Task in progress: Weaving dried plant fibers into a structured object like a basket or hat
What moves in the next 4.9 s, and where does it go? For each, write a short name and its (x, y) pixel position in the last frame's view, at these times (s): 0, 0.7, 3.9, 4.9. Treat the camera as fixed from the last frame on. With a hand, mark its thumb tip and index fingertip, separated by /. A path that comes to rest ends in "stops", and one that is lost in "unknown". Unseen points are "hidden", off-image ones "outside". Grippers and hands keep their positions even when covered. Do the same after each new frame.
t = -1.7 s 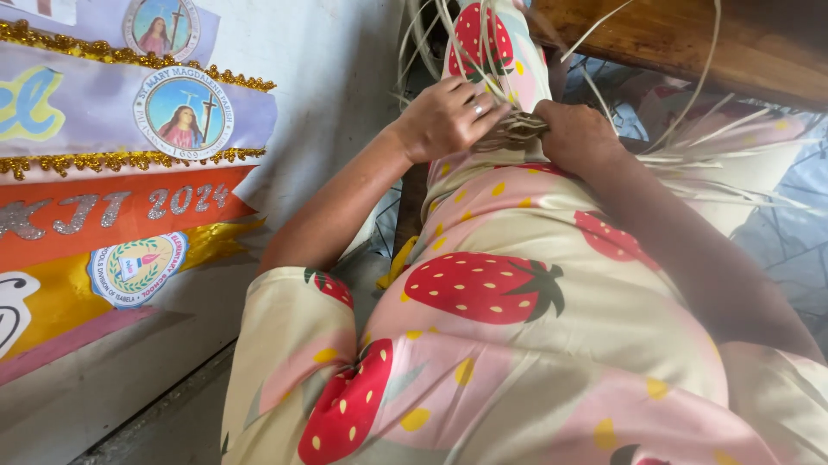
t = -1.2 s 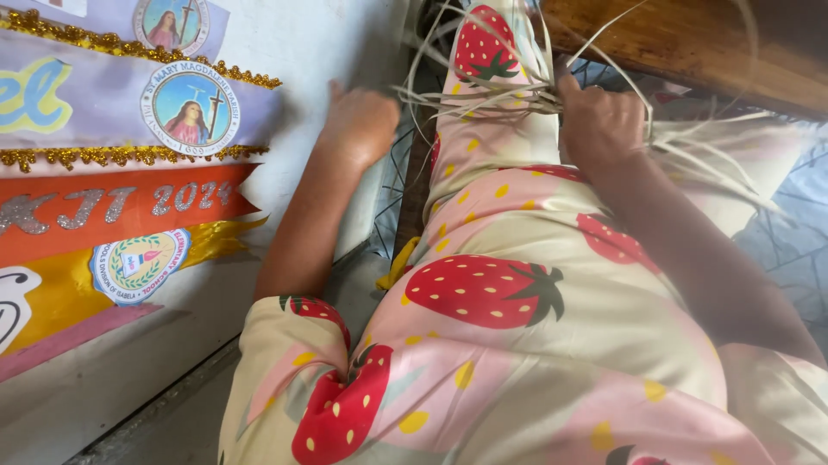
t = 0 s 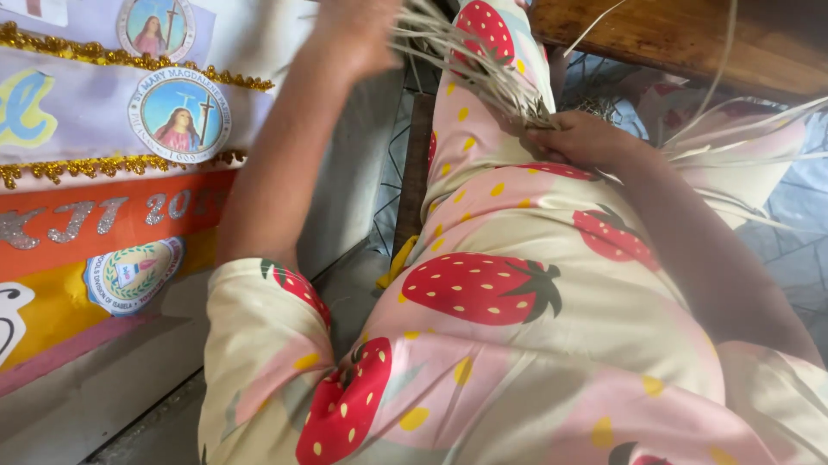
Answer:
partly woven fiber piece with loose ends: (538, 121) (536, 111) (803, 63) (803, 63)
long single dried fiber strip: hidden hidden outside (699, 65)
left hand: (426, 64)/(430, 6) (508, 112)/(497, 106) outside (704, 49)/(695, 43)
right hand: (533, 136)/(551, 158) (533, 136)/(539, 91) outside (681, 90)/(678, 65)

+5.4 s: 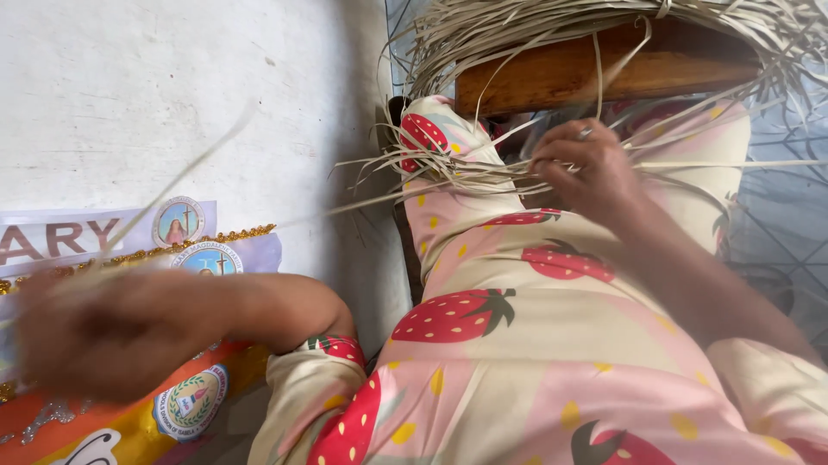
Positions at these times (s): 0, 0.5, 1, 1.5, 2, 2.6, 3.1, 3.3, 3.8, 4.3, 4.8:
partly woven fiber piece with loose ends: (453, 172) (453, 172) (453, 172) (453, 172) (453, 172) (453, 172) (453, 172) (453, 172) (453, 172) (453, 172) (358, 191)
long single dried fiber strip: (375, 200) (502, 135) (511, 126) (493, 162) (467, 144) (411, 154) (408, 168) (403, 172) (391, 194) (439, 158) (439, 148)
left hand: (72, 315)/(59, 292) (470, 154)/(474, 149) (429, 121)/(427, 101) (450, 147)/(463, 137) (455, 171)/(453, 168) (303, 182)/(304, 173) (369, 195)/(373, 188) (338, 214)/(345, 211) (309, 265)/(313, 265) (325, 209)/(324, 189) (418, 164)/(415, 164)
right hand: (540, 167)/(535, 164) (763, 94)/(754, 53) (605, 142)/(604, 132) (520, 180)/(517, 186) (494, 160)/(484, 159) (497, 134)/(485, 129) (451, 147)/(448, 144) (467, 135)/(467, 134) (477, 125)/(473, 118) (469, 137)/(463, 132) (461, 137)/(453, 133)

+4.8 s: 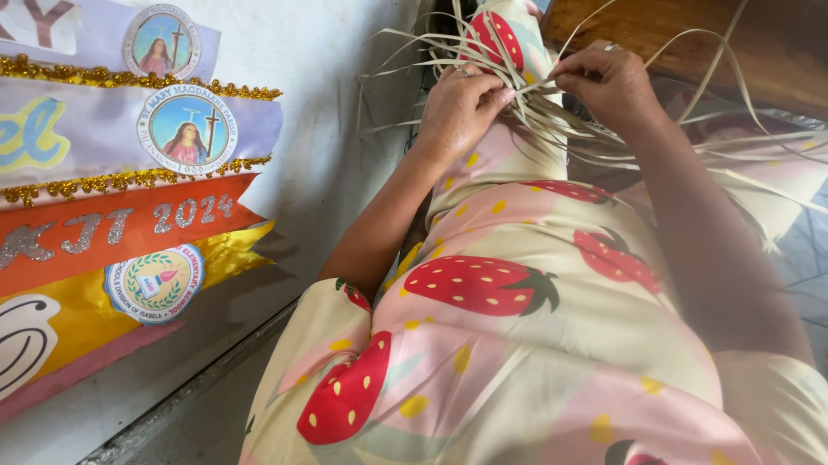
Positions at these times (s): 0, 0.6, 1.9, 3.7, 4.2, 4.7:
partly woven fiber piece with loose ends: (523, 101) (531, 101) (497, 114) (500, 113) (523, 117) (518, 130)
left hand: (507, 95)/(501, 94) (522, 89)/(520, 89) (488, 105)/(476, 119) (493, 109)/(484, 114) (515, 121)/(506, 125) (517, 128)/(504, 137)
right hand: (560, 84)/(554, 75) (546, 96)/(545, 88) unknown

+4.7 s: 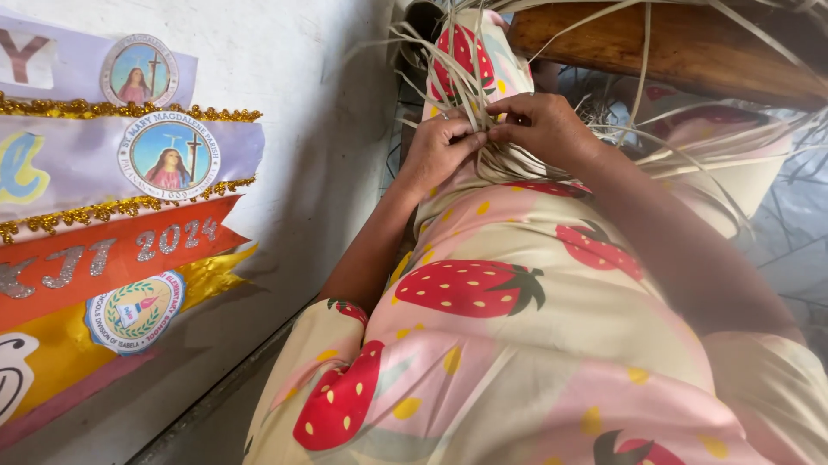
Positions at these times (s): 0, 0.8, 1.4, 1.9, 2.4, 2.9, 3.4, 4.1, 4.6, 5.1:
partly woven fiber piece with loose ends: (489, 139) (489, 142) (480, 141) (475, 142) (476, 143) (479, 148) (475, 143) (476, 146) (475, 153) (475, 158)
left hand: (486, 139)/(475, 147) (356, 185)/(360, 189) (458, 142)/(458, 128) (466, 144)/(467, 139) (470, 154)/(470, 141) (473, 154)/(470, 147) (464, 150)/(463, 142) (468, 150)/(469, 140) stops
right hand: (493, 138)/(491, 119) (496, 137)/(499, 131) (491, 137)/(496, 130) (487, 145)/(488, 140) (487, 147)/(488, 140) (489, 140)/(486, 132) (488, 137)/(486, 122) (473, 154)/(483, 146) (467, 155)/(477, 139) (479, 162)/(491, 162)

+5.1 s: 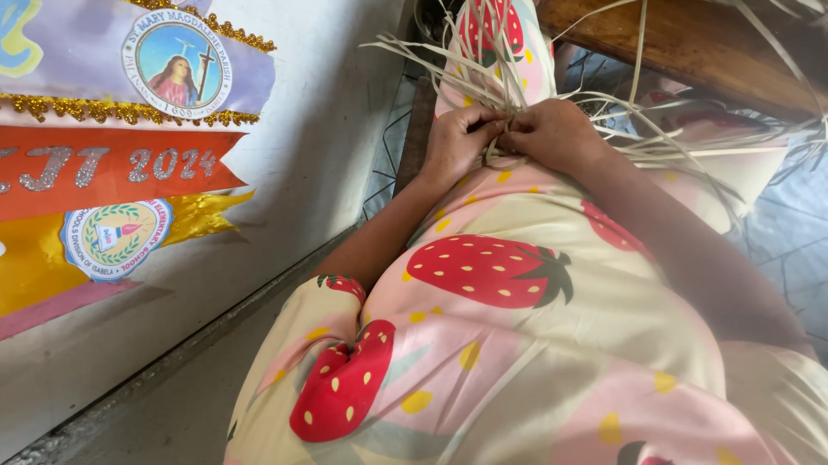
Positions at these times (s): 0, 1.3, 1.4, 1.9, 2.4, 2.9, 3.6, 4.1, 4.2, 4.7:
left hand: (499, 128)/(502, 119) (503, 135)/(503, 126) (504, 137)/(501, 127) (500, 136)/(502, 127) (504, 130)/(506, 127) (502, 125)/(497, 124) (498, 131)/(494, 131) (498, 132)/(502, 127) (498, 135)/(502, 131) (497, 146)/(500, 139)
right hand: (505, 142)/(516, 144) (524, 123)/(524, 110) (523, 123)/(519, 110) (516, 127)/(512, 106) (512, 162)/(507, 144) (525, 137)/(533, 128) (530, 143)/(520, 135) (530, 143)/(521, 133) (528, 145)/(531, 137) (522, 134)/(523, 121)

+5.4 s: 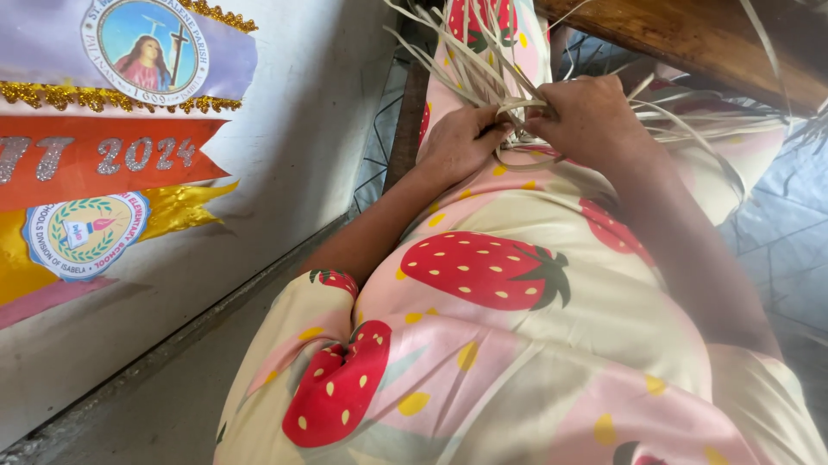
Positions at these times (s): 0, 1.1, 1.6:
partly woven fiber piece with loose ends: (516, 128) (492, 94) (491, 105)
left hand: (504, 133)/(504, 127) (483, 90)/(478, 89) (492, 86)/(476, 98)
right hand: (530, 125)/(550, 121) outside (506, 138)/(514, 121)

